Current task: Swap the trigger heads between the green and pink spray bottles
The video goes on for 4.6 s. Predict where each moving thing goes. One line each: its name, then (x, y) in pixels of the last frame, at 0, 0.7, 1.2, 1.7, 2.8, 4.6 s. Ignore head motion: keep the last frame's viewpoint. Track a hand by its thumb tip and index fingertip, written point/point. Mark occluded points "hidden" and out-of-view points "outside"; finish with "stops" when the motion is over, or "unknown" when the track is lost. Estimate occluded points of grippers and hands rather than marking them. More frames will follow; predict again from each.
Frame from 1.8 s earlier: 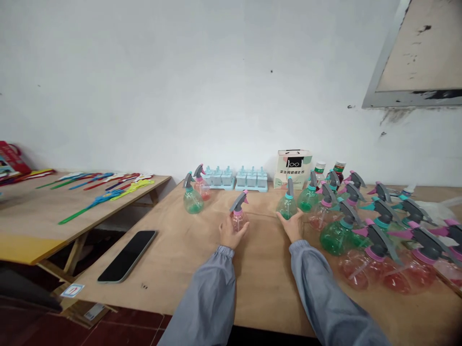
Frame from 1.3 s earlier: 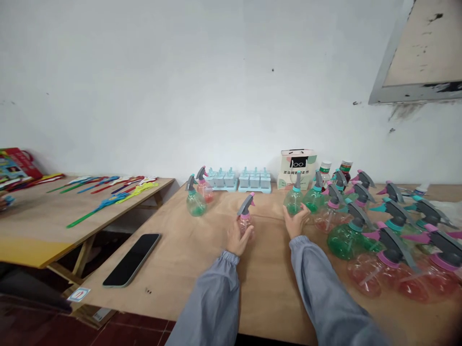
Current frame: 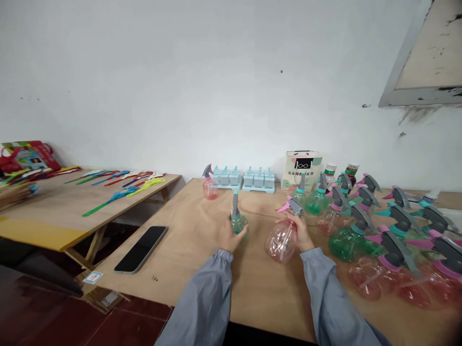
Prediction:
pink spray bottle: (284, 235) (275, 244) (273, 247) (274, 242) (307, 220) (303, 212)
green spray bottle: (237, 217) (240, 218) (240, 218) (240, 218) (240, 218) (272, 235)
left hand: (244, 223)/(233, 214) (248, 226)/(237, 214) (248, 226)/(237, 214) (248, 226)/(237, 214) (248, 226)/(237, 214) (217, 184)/(216, 179)
right hand: (286, 213)/(281, 208) (278, 214)/(271, 214) (278, 216)/(273, 218) (282, 214)/(277, 218) (302, 206)/(312, 199) (266, 224)/(268, 206)

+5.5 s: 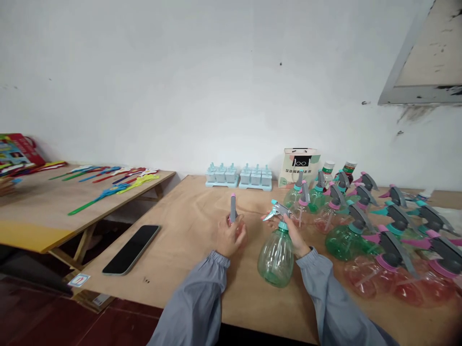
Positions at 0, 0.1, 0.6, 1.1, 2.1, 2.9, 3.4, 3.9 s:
green spray bottle: (276, 252) (276, 252) (275, 256) (277, 255) (317, 237) (310, 238) stops
pink spray bottle: (234, 223) (234, 223) (234, 222) (234, 223) (236, 224) (244, 230) (256, 241) (254, 242)
left hand: (242, 227)/(243, 216) (242, 227)/(243, 216) (242, 226)/(242, 216) (242, 225)/(242, 215) (241, 227)/(242, 218) (252, 220)/(250, 198) (254, 215)/(259, 211) (253, 220)/(258, 213)
right hand: (280, 212)/(265, 215) (282, 212)/(266, 214) (279, 219)/(266, 221) (280, 218)/(269, 220) (319, 220)/(320, 219) (308, 232)/(311, 228) (311, 233)/(314, 228) (311, 234)/(314, 230)

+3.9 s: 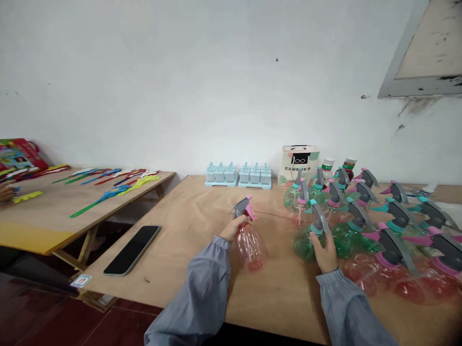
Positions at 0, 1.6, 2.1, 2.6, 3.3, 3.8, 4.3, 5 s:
green spray bottle: (310, 237) (308, 239) (306, 238) (282, 241) (274, 243) (255, 233) (254, 255) (253, 257)
pink spray bottle: (250, 241) (226, 223) (219, 223) (213, 205) (204, 184) stops
left hand: (251, 219)/(256, 212) (234, 209)/(231, 193) (227, 220)/(219, 205) unknown
right hand: (310, 232)/(313, 228) (309, 233)/(311, 227) (305, 234)/(308, 227) (279, 246)/(285, 229) (268, 255)/(278, 231) (266, 246)/(282, 223) (287, 220)/(310, 208) (289, 222)/(310, 209)

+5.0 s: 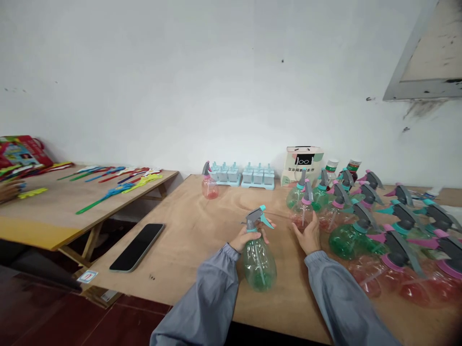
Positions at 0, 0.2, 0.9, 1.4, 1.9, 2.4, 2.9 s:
green spray bottle: (258, 257) (260, 254) (263, 252) (212, 213) (199, 206) (198, 198) (201, 195)
left hand: (261, 236)/(268, 223) (261, 236)/(266, 226) (263, 232)/(265, 224) (217, 201)/(211, 202) (204, 198)/(192, 187) (203, 201)/(191, 194) (207, 198)/(193, 190)
right hand: (293, 223)/(314, 211) (293, 223)/(314, 211) (293, 223)/(313, 211) (294, 223)/(313, 211) (293, 223)/(313, 211) (292, 223)/(313, 212) (286, 228)/(304, 217)

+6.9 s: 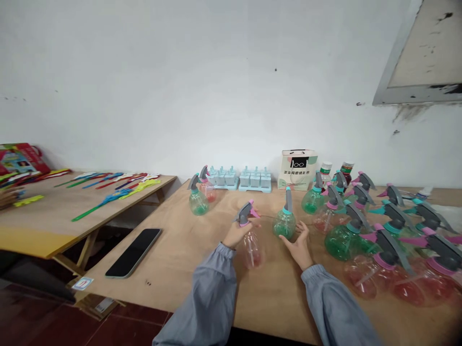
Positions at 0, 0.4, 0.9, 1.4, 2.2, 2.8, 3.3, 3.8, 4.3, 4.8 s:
pink spray bottle: (250, 242) (186, 224) (184, 214) stops
green spray bottle: (285, 220) (285, 219) (285, 220) (284, 222) (267, 229) (261, 239) (256, 245) (260, 252) (261, 248) hidden
pink spray bottle: (372, 270) (372, 270) (372, 270) (372, 270) (372, 270) (318, 239) (292, 225) (290, 223) stops
left hand: (258, 223)/(256, 213) (188, 205)/(187, 202) (188, 197)/(185, 196) (174, 204)/(151, 201) (268, 221)/(263, 207) (268, 226)/(265, 207) (254, 215)/(259, 211) (260, 220)/(264, 216) (263, 218)/(262, 215) unknown
right hand: (280, 234)/(299, 221) (281, 234)/(299, 221) (281, 234)/(298, 221) (279, 235)/(294, 222) (342, 284)/(346, 275) unknown

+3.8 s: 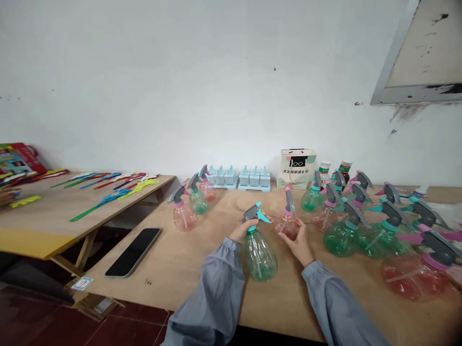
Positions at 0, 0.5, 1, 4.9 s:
green spray bottle: (260, 251) (261, 247) hidden (165, 232)
pink spray bottle: (289, 222) (288, 223) (288, 222) (261, 235)
green spray bottle: (343, 235) (343, 235) (343, 235) (300, 225)
right hand: (280, 232)/(295, 219) (280, 233)/(294, 218) (280, 233)/(294, 219) (292, 228)/(308, 216)

